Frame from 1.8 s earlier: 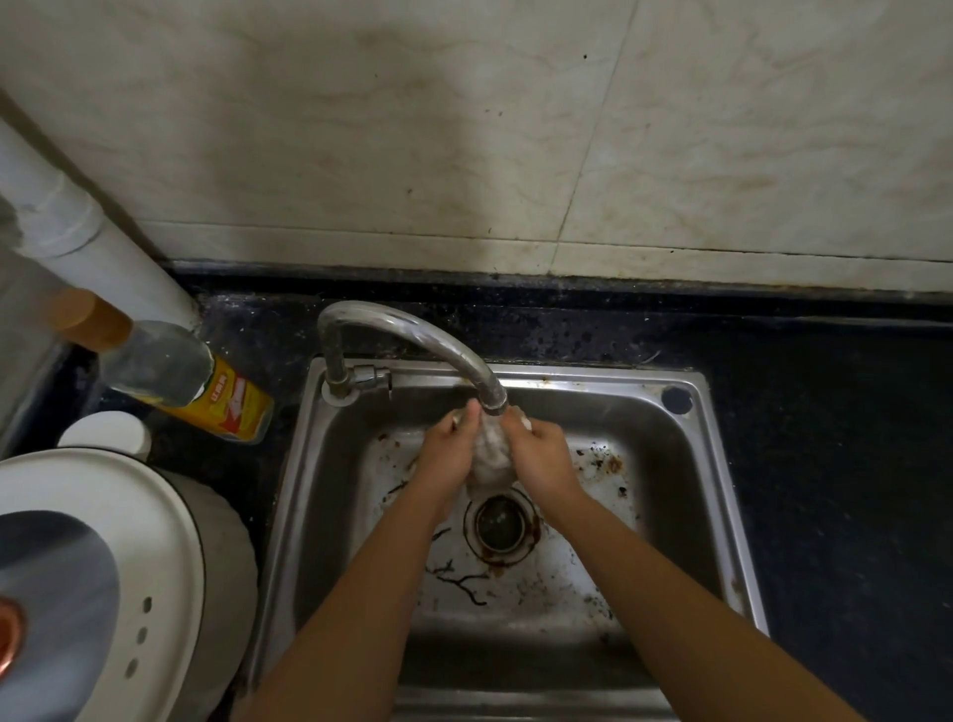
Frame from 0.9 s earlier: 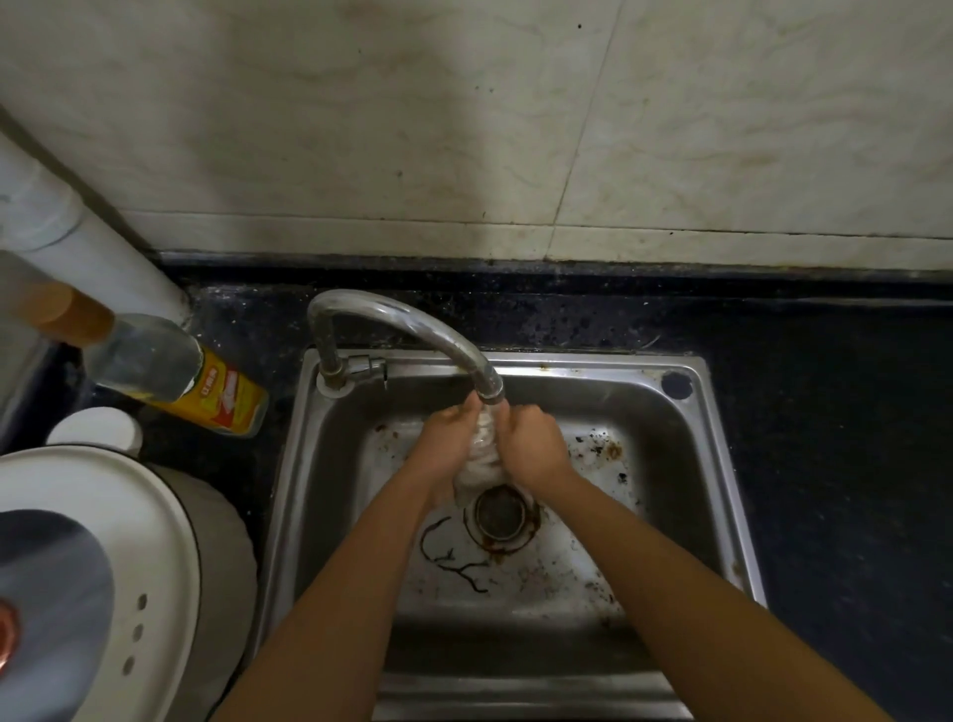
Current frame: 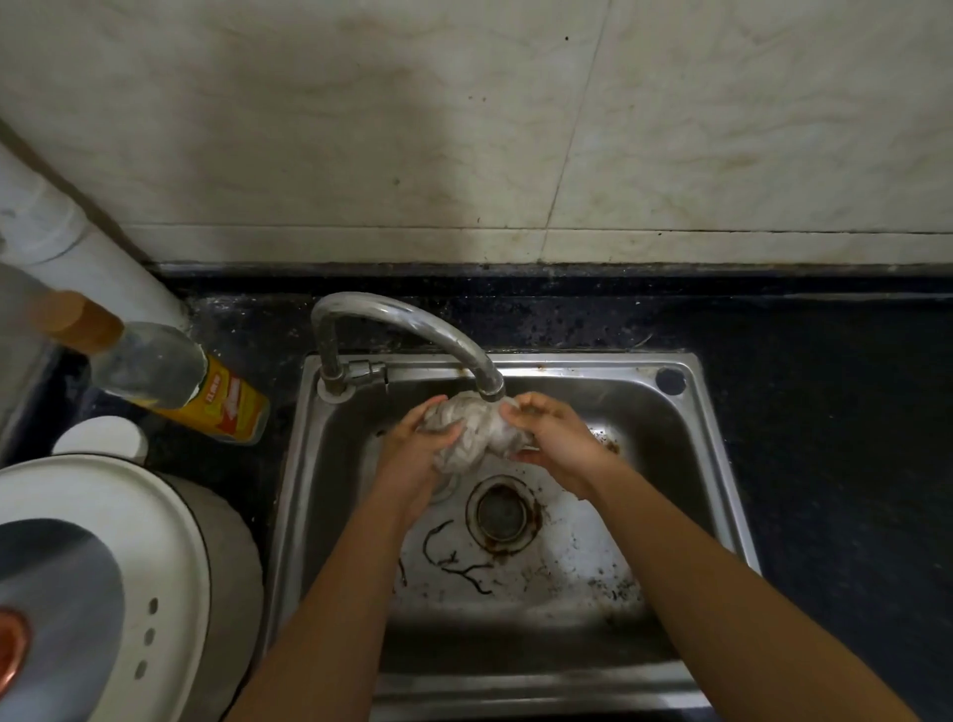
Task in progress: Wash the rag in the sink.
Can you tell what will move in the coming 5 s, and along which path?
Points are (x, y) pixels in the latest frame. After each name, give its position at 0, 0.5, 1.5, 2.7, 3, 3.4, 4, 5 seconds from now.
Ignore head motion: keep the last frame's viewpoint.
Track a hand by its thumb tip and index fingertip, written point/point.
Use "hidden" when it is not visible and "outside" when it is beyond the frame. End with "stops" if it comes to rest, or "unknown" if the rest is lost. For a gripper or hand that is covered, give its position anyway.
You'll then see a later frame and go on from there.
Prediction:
off-white rag: (474, 430) (476, 431) (467, 429) (503, 417) (494, 436) (502, 440) (482, 461) (486, 459)
left hand: (463, 428)/(453, 400) (468, 408)/(482, 407) (453, 381)/(468, 392) (471, 398)/(472, 392) (474, 379)/(487, 386) (474, 411)/(485, 425) (483, 390)/(499, 414) (490, 394)/(504, 420)
right hand: (499, 408)/(498, 415) (497, 391)/(491, 387) (474, 389)/(469, 403) (524, 427)/(521, 388) (501, 410)/(494, 417) (521, 404)/(492, 417) (489, 382)/(492, 432) (503, 392)/(501, 435)

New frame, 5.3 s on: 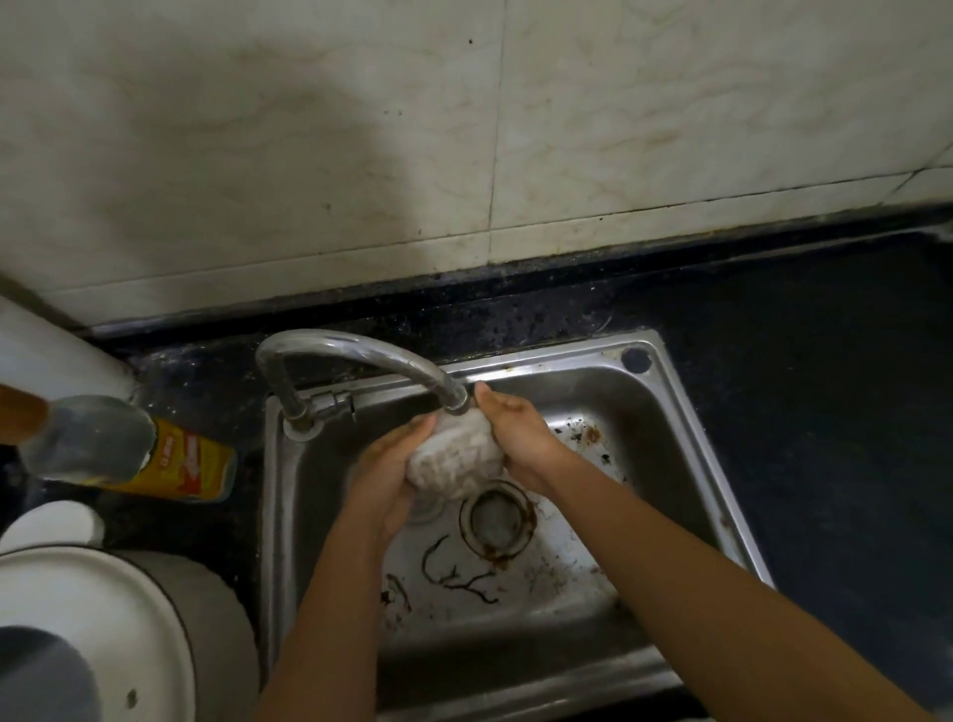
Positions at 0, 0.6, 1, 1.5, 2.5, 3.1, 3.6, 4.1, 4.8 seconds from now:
off-white rag: (454, 454) (469, 457) (498, 453) (491, 455) (461, 473) (477, 448) (451, 434) (458, 435) (460, 462)
left hand: (437, 418)/(448, 421) (416, 382)/(449, 404) (477, 396)/(485, 410) (476, 415)/(483, 426) (445, 398)/(472, 419) (457, 403)/(468, 406) (438, 397)/(460, 412) (473, 403)/(487, 409) (447, 383)/(483, 428)
right hand: (472, 382)/(449, 412) (465, 423)/(460, 435) (486, 441)/(486, 431) (495, 422)/(485, 433) (456, 401)/(467, 440) (460, 431)/(453, 437) (450, 396)/(454, 446) (472, 387)/(477, 440) (456, 389)/(463, 427)

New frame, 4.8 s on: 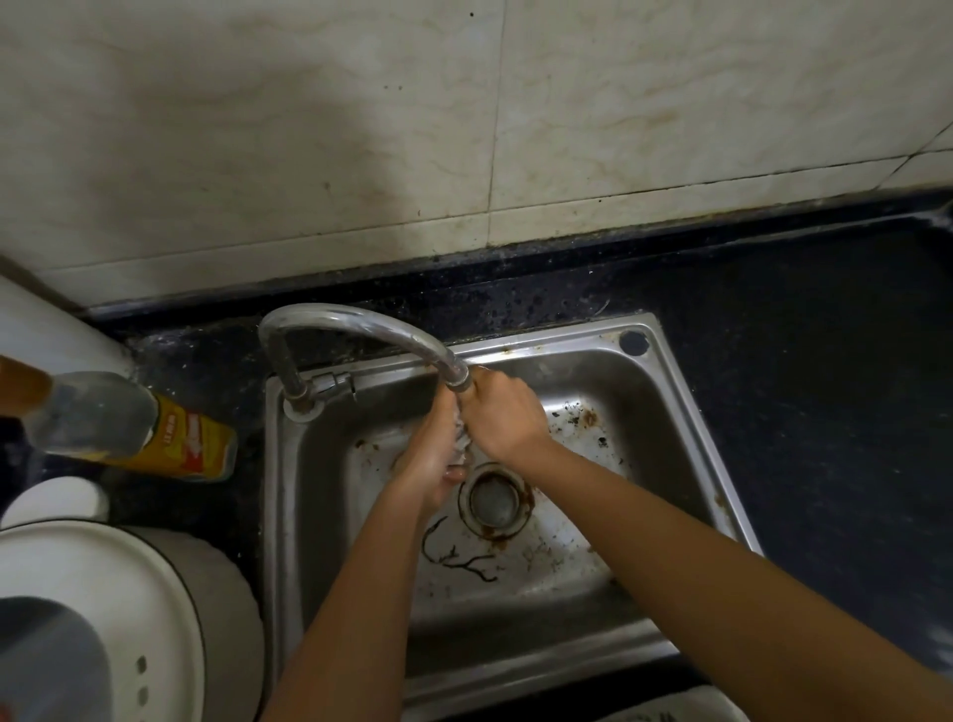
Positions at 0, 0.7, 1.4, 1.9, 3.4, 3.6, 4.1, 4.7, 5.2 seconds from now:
off-white rag: (462, 439) (457, 420) (439, 413) (443, 422) (455, 426) (452, 429) (460, 416) (475, 432) (461, 416)
left hand: (449, 361)/(484, 406) (443, 382)/(460, 391) (419, 396)/(421, 396) (429, 377)/(460, 394) (413, 403)/(438, 413) (408, 400)/(435, 411) (438, 393)/(449, 391) (474, 393)/(471, 389) (449, 417)/(453, 399)
right hand: (457, 367)/(465, 405) (463, 373)/(464, 407) (449, 379)/(447, 401) (438, 393)/(443, 390) (471, 384)/(464, 416) (464, 428)/(454, 422) (476, 376)/(472, 391) (476, 406)/(486, 412) (467, 426)/(468, 418)

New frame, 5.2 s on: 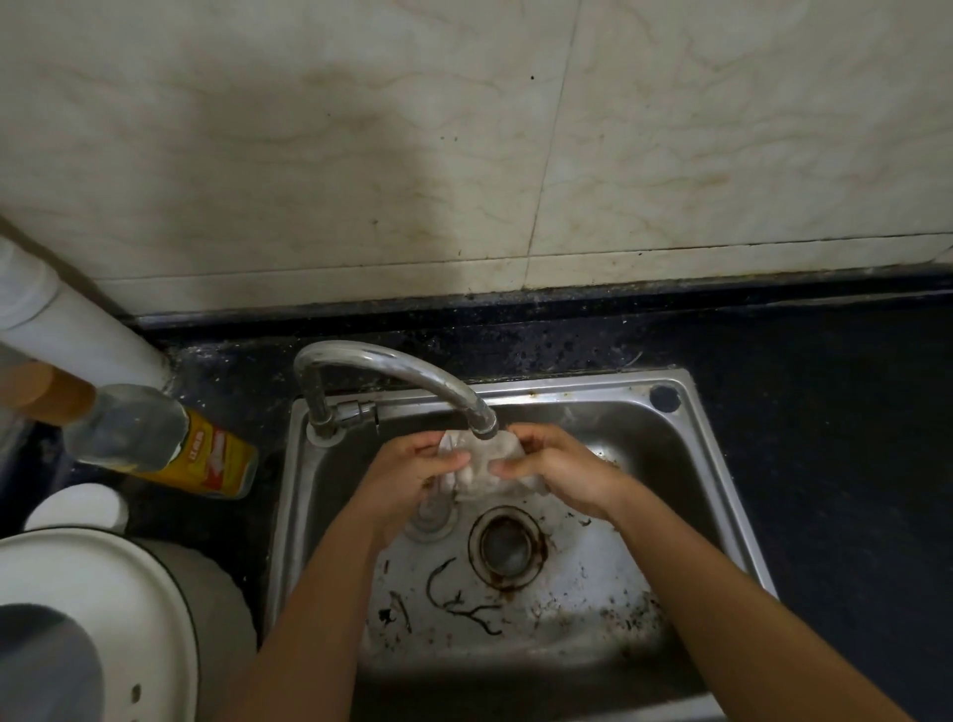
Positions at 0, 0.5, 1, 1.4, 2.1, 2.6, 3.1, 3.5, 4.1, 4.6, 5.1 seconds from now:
off-white rag: (482, 462) (494, 476) (492, 492) (491, 479) (459, 460) (471, 463) (477, 464) (486, 474) (485, 460) (469, 451) (476, 454)
left hand: (470, 461)/(475, 442) (484, 421)/(493, 438) (470, 422)/(487, 441) (471, 432)/(490, 435) (458, 437)/(476, 437) (446, 417)/(488, 446) (466, 431)/(490, 439) (465, 445)/(498, 466) (467, 431)/(485, 441) (440, 457)/(448, 447) (442, 408)/(462, 416)
right hand: (488, 474)/(489, 464) (504, 411)/(497, 442) (480, 445)/(475, 465) (493, 409)/(498, 462) (480, 419)/(480, 449) (470, 456)/(472, 455) (488, 438)/(488, 486) (485, 422)/(487, 461) (480, 414)/(474, 450) (487, 452)/(477, 434) (497, 422)/(487, 449)

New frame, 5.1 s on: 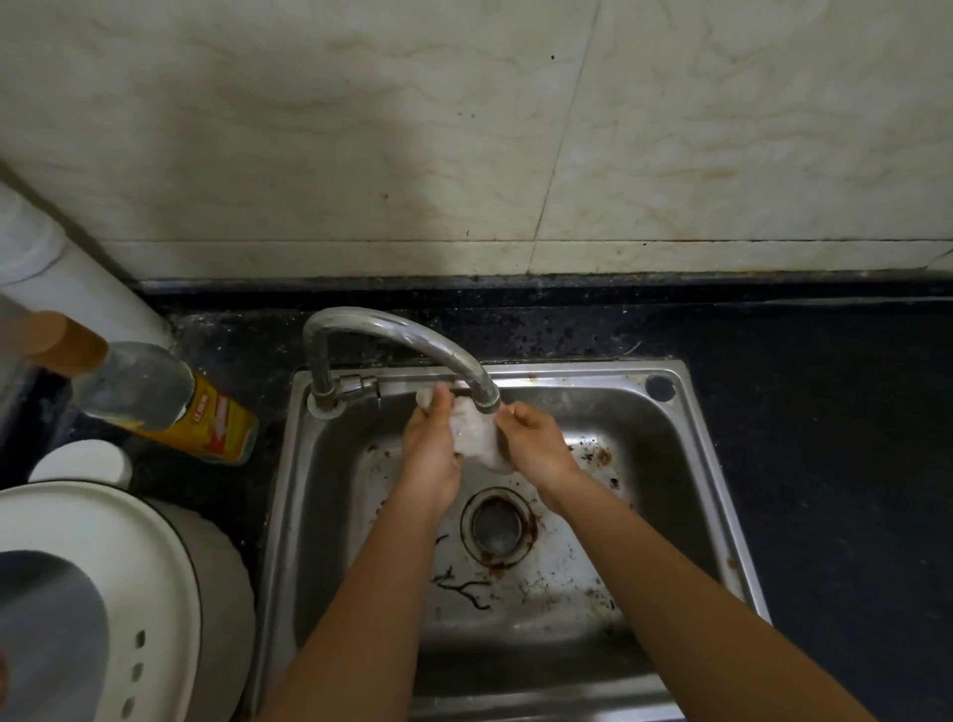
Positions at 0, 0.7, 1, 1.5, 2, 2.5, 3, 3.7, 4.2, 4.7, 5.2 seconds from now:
off-white rag: (475, 432) (462, 435) (451, 439) (460, 435) (468, 433) (503, 492) (528, 499) (556, 524) (569, 475) (545, 419) (613, 462)
left hand: (444, 385)/(463, 395) (450, 401)/(459, 403) (408, 416)/(426, 425) (385, 397)/(384, 383) (370, 373)/(372, 367) (474, 466)/(512, 487) (510, 488)/(526, 475) (627, 561)/(631, 557) (552, 469)/(528, 444) (559, 464)/(552, 476) (642, 518)/(618, 538)
right hand: (497, 401)/(486, 427) (486, 402)/(477, 431) (464, 397)/(453, 419) (470, 390)/(458, 407) (481, 387)/(467, 401) (507, 459)/(504, 463) (551, 475)/(522, 460) (583, 458)/(560, 448) (572, 491)/(615, 501) (593, 439)/(561, 370) (605, 440)/(635, 441)

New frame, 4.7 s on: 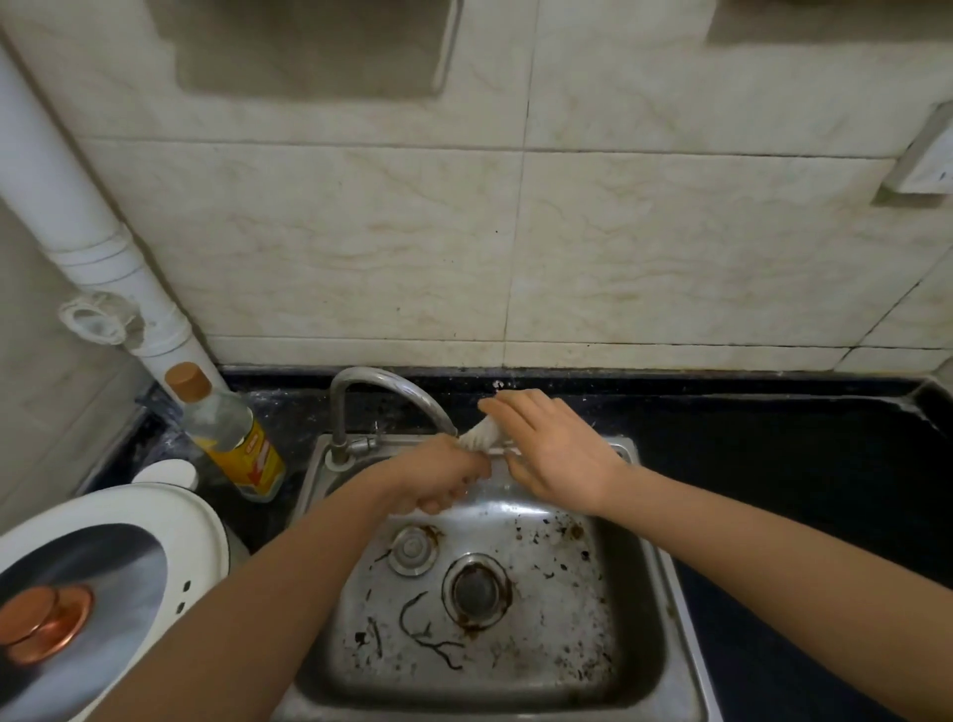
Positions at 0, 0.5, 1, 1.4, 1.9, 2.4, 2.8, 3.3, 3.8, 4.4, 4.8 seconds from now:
off-white rag: (476, 439) (513, 461) (511, 459) (501, 457) (493, 438) (503, 423) (501, 425) (489, 428) (488, 448) (487, 409) (463, 414)
left hand: (487, 472)/(477, 475) (529, 496)/(503, 497) (490, 441)/(487, 442) (502, 476)/(491, 446) (466, 419)/(465, 439) (469, 399)/(486, 413) (476, 402)/(489, 404) (464, 401)/(471, 401) (482, 401)/(477, 411) (458, 378)/(463, 391) (454, 341)/(462, 361)
right hand: (512, 457)/(487, 406) (516, 454)/(534, 454) (515, 491)/(531, 493) (513, 480)/(513, 475) (522, 448)/(521, 417) (529, 421)/(514, 432) (483, 467)/(496, 406) (494, 424)/(489, 395) (493, 415)/(480, 409) (581, 326)/(568, 330) (505, 426)/(485, 397)

